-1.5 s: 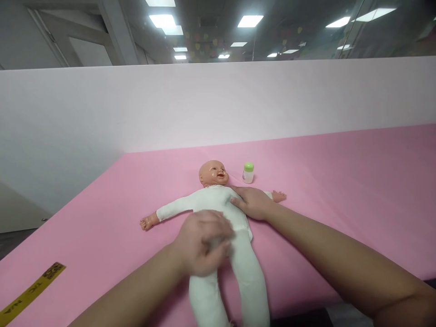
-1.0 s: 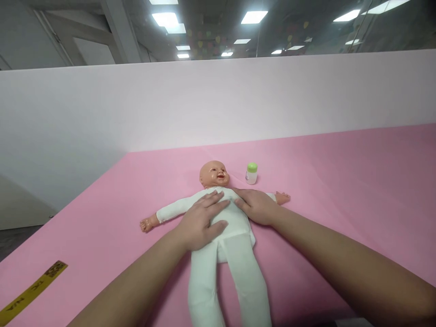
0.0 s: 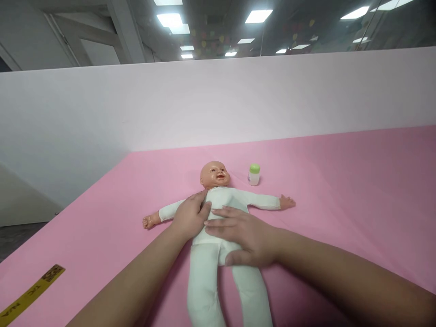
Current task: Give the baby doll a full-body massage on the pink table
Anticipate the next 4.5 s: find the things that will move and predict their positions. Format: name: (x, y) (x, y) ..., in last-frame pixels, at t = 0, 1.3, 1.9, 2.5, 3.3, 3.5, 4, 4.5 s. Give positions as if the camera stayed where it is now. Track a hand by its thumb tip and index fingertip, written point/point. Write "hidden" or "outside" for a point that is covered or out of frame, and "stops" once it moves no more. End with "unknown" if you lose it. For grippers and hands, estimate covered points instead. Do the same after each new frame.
left hand: (210, 201)/(213, 191) (228, 221)/(233, 205) (206, 197)/(209, 191) (202, 199)/(206, 197) (171, 204)/(164, 201) (176, 199)/(171, 188) (178, 201)/(178, 189) (170, 198)/(160, 200)
right hand: (222, 270)/(205, 228) (233, 203)/(229, 197) (231, 262)/(214, 254) (236, 199)/(229, 189) (271, 200)/(272, 191) (268, 199)/(270, 189) (271, 200)/(277, 190) (275, 192)/(273, 189)

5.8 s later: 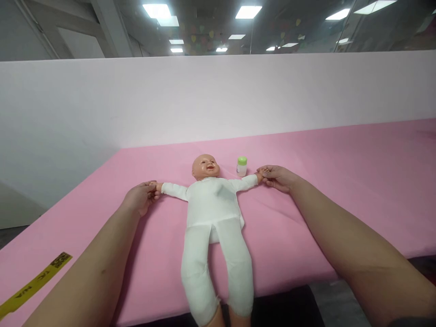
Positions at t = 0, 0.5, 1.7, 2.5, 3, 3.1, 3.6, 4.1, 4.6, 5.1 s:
right hand: (262, 175)/(260, 171) (260, 172)/(259, 173) (260, 175)/(257, 173) (259, 173)/(262, 177) (263, 174)/(260, 173) (264, 176)/(261, 173) (262, 177)/(265, 179) (263, 172)/(262, 176) (266, 179)/(264, 174) (264, 172)/(267, 177)

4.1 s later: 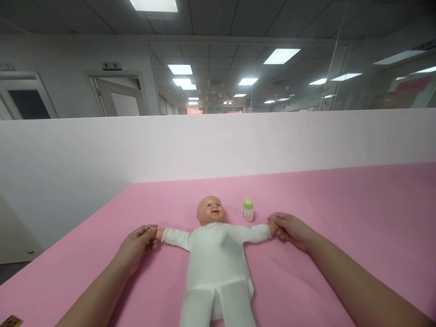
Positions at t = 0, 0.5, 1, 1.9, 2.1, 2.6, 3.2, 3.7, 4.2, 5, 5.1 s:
left hand: (157, 227)/(157, 226) (157, 231)/(157, 226) (155, 226)/(156, 228) (158, 230)/(156, 228) (157, 228)/(156, 230) (157, 227)/(156, 230) (168, 235)/(170, 234) (177, 222)/(172, 227) (183, 227)/(181, 221) (190, 235)/(191, 226) (182, 228)/(180, 224)
right hand: (272, 218)/(270, 222) (275, 227)/(273, 220) (272, 218)/(276, 224) (274, 223)/(277, 223) (272, 221)/(277, 224) (273, 219)/(270, 220) (266, 225)/(263, 222) (256, 216)/(257, 216) (250, 216)/(252, 205) (240, 234)/(233, 221) (246, 225)/(244, 212)

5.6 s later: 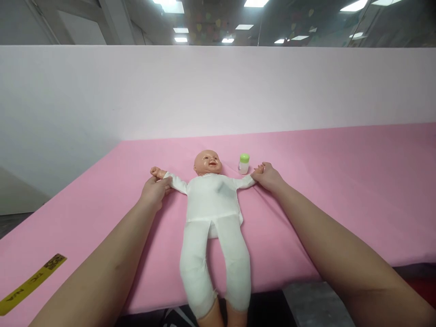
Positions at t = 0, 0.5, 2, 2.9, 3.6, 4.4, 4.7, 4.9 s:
left hand: (174, 179)/(168, 176) (179, 180)/(176, 172) (174, 178)/(167, 175) (193, 195)/(197, 187) (170, 179)/(165, 181) (180, 181)/(176, 175) (190, 187)/(189, 176) (194, 193)/(199, 184)
right hand: (254, 176)/(262, 164) (247, 171)/(260, 150) (253, 173)/(257, 169) (231, 195)/(223, 188) (255, 172)/(262, 164) (257, 169)/(267, 158) (239, 183)/(238, 167) (230, 194)/(221, 190)

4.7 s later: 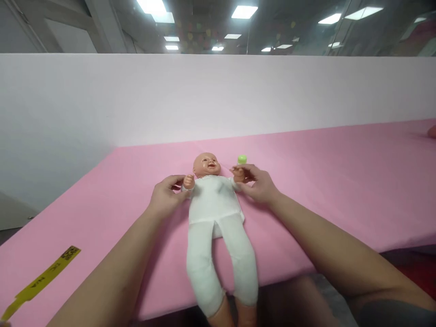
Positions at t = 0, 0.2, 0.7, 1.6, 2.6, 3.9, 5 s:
left hand: (191, 191)/(190, 180) (195, 196)/(199, 187) (193, 194)/(193, 185) (169, 181)/(164, 181) (195, 199)/(199, 190) (170, 182)/(164, 182) (196, 189)/(193, 181)
right hand: (239, 183)/(237, 168) (231, 195)/(222, 191) (231, 187)/(227, 172) (249, 171)/(253, 164) (226, 199)/(216, 198) (253, 167)/(263, 156) (232, 189)/(228, 178)

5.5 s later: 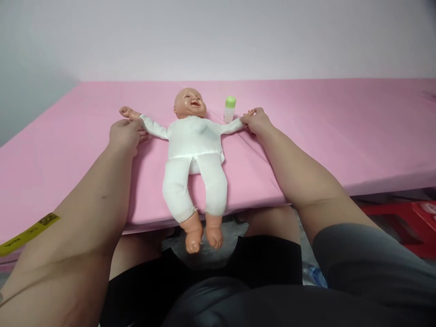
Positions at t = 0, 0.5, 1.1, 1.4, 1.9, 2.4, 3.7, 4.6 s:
left hand: (145, 118)/(142, 126) (165, 118)/(154, 116) (181, 134)/(179, 121) (181, 134)/(179, 120) (182, 132)/(179, 121) (184, 131)/(179, 121) unknown

